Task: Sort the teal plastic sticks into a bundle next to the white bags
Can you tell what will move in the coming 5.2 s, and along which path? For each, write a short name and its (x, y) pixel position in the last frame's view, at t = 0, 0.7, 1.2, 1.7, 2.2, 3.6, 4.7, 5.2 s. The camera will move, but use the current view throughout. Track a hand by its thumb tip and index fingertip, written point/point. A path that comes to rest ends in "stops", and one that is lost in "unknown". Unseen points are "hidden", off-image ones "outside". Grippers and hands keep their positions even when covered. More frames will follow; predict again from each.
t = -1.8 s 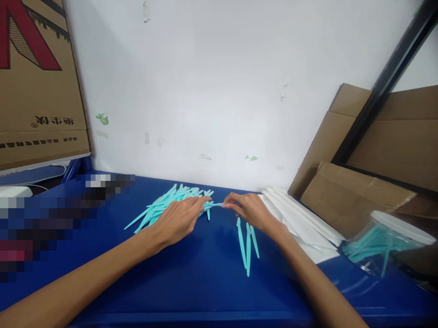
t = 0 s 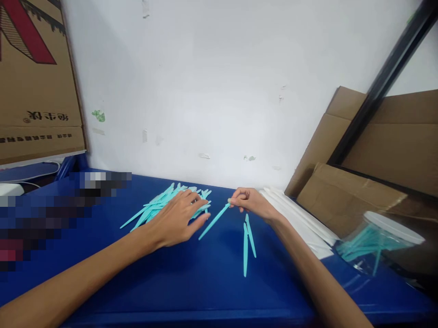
teal plastic stick: (215, 220) (205, 202) (204, 201) (205, 202) (202, 207) hidden hidden hidden
teal plastic stick: (251, 236) (251, 236) (251, 236) (251, 236) (251, 236) (251, 236) (256, 237) (251, 213)
small clear plastic cap: hidden hidden (229, 199) (220, 200) (212, 205) hidden hidden hidden
left hand: (206, 216)/(209, 205) (196, 205)/(199, 203) (195, 205)/(199, 204) (191, 203)/(199, 201) (195, 210)/(205, 206) (194, 202)/(195, 205) (200, 209)/(199, 213) (201, 209)/(201, 212)
right hand: (230, 201)/(233, 204) (242, 203)/(237, 199) (232, 202)/(225, 199) (223, 199)/(220, 200) (214, 206)/(211, 203) (246, 215)/(250, 221) (251, 217)/(247, 207) (254, 194)/(248, 196)

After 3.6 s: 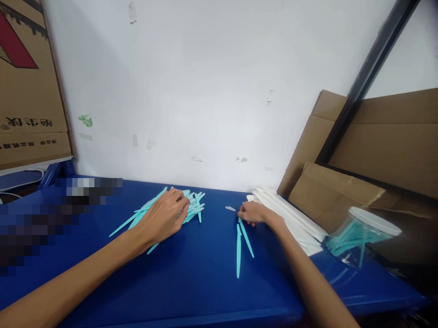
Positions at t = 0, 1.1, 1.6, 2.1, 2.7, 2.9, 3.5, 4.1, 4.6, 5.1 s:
teal plastic stick: (246, 238) (247, 238) (241, 215) (199, 208) (198, 207) (198, 209) (198, 208) (197, 208) (195, 215) hidden
small clear plastic cap: hidden hidden hidden hidden hidden hidden (219, 199) (212, 204) (203, 213) hidden
left hand: (187, 206)/(188, 208) (192, 213)/(192, 217) (194, 213)/(194, 216) (192, 215)/(201, 206) (195, 214)/(197, 211) (194, 215)/(197, 213) (194, 215)/(197, 213) (193, 214)/(195, 213) (193, 218)/(195, 222) (180, 202)/(176, 205)
right hand: (240, 216)/(244, 222) (245, 218)/(241, 208) (246, 195)/(241, 198) (213, 198)/(204, 196) (246, 204)/(246, 205) (247, 204)/(243, 206) (221, 196)/(217, 193) (211, 208)/(207, 199) (204, 214)/(202, 211) (229, 210)/(240, 221)

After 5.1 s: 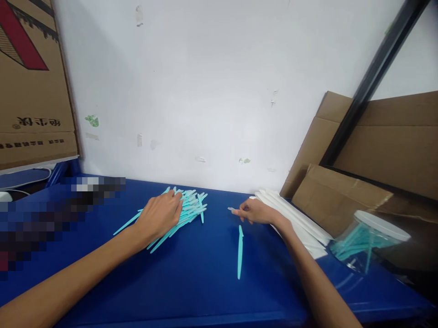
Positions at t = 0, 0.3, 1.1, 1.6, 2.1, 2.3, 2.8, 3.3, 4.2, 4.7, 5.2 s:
pile of teal plastic sticks: (178, 210) (178, 210) (178, 210) (178, 210) (178, 210) (178, 210) (178, 210) (178, 210) (178, 210) (178, 210) (172, 217)
teal plastic stick: (240, 252) (240, 252) (204, 218) (206, 201) (201, 202) (198, 202) (201, 203) (199, 210) (195, 230) (200, 224) (188, 233)
teal plastic stick: (203, 217) (203, 217) (203, 217) (203, 217) (203, 217) (203, 217) (203, 217) (203, 217) (204, 219) (219, 209) (211, 226)
small clear plastic cap: (232, 210) (232, 210) (232, 210) (232, 210) (219, 203) (218, 205) (217, 201) (211, 207) hidden hidden hidden
left hand: (183, 201)/(179, 205) (181, 205)/(180, 207) (205, 225)/(197, 228) (198, 209)/(200, 210) (186, 205)/(191, 207) (181, 204)/(188, 206) (187, 206)/(192, 208) (193, 210)/(199, 210) (197, 232)/(192, 233) (196, 231)/(195, 228) (172, 190)/(164, 189)
right hand: (232, 211)/(243, 222) (236, 230)/(245, 240) (214, 203)/(214, 213) (232, 202)/(234, 201) (220, 203)/(221, 205) (218, 203)/(218, 205) (219, 198)/(218, 205) (212, 204)/(208, 210) (209, 215)/(203, 219) (214, 208)/(222, 223) (209, 214)/(221, 234)

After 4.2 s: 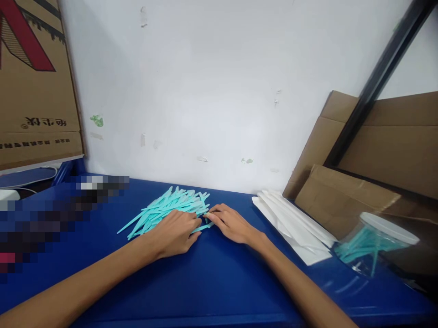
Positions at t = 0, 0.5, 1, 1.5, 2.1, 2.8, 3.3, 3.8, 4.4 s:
pile of teal plastic sticks: (170, 205) (170, 205) (173, 217) (182, 220) (185, 222) stops
teal plastic stick: (206, 219) (221, 209) (213, 227) hidden hidden hidden hidden hidden hidden
left hand: (199, 232)/(194, 233) (198, 230)/(197, 228) (174, 189)/(166, 189) (186, 202)/(177, 196) (184, 196)/(181, 193) (168, 191)/(159, 205) (157, 201)/(160, 197) unknown
right hand: (211, 215)/(206, 219) (216, 208)/(224, 223) (211, 214)/(223, 234) (199, 228)/(210, 236) (207, 219)/(216, 230) (207, 220)/(218, 234) (206, 221)/(218, 233) (207, 220)/(218, 233) (207, 217)/(216, 230)

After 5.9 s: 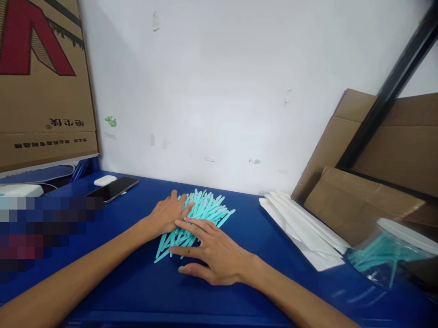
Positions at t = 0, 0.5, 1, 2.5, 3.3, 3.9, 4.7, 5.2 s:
right hand: (182, 275)/(173, 253) (181, 271)/(173, 248) (181, 268)/(172, 250) (182, 276)/(187, 264) (201, 250)/(199, 239) (201, 246)/(204, 236) (207, 243)/(201, 242) (199, 265)/(204, 256)

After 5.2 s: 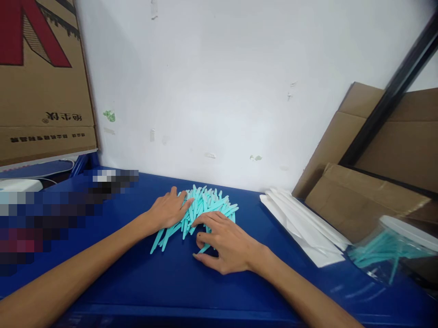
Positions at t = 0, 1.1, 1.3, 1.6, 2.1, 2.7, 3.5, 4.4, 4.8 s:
left hand: (193, 199)/(187, 197) (188, 191)/(180, 192) (186, 192)/(178, 197) (192, 193)/(187, 193) (183, 186)/(183, 187) (194, 200)/(197, 185) (199, 211)/(202, 193) (196, 199)/(197, 197) (194, 197)/(196, 198)
right hand: (198, 260)/(203, 252) (247, 225)/(253, 240) (234, 214)/(244, 231) (221, 203)/(229, 217) (224, 201)/(233, 216) (226, 199)/(230, 211) (215, 212)/(209, 204) (252, 188)/(252, 183) unknown

